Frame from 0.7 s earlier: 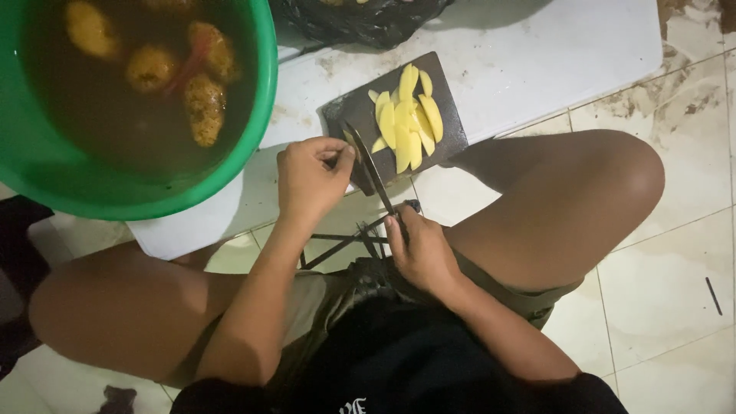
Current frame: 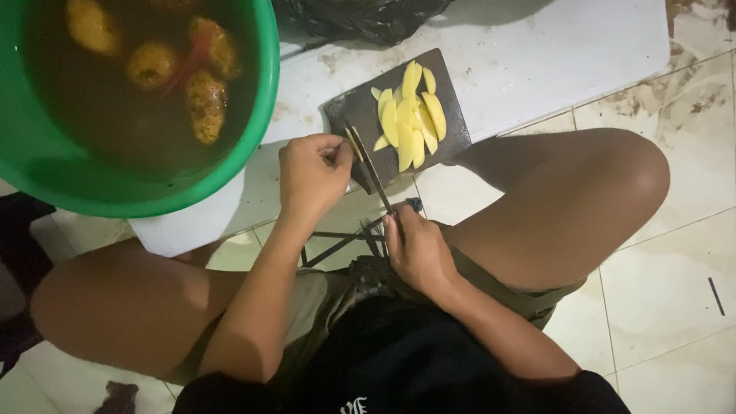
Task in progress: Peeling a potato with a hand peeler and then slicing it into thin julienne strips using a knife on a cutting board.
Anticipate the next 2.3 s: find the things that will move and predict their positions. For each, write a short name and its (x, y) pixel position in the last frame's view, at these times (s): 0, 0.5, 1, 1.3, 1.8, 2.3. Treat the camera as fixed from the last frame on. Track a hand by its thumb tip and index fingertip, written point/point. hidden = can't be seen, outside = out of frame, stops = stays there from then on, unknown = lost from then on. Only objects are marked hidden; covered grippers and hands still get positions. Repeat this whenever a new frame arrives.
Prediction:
kitchen knife: (375, 179) (375, 181) (374, 183) (374, 185) (384, 173) (399, 171)
left hand: (340, 151)/(342, 146) (340, 150)/(343, 148) (338, 152)/(340, 149) (339, 150)/(341, 149) (342, 153)/(343, 148) (353, 146)/(349, 130)
right hand: (391, 217)/(393, 225) (389, 217)/(393, 224) (387, 218)/(395, 228) (381, 217)/(391, 227) (398, 209)/(399, 224) (400, 207)/(410, 192)

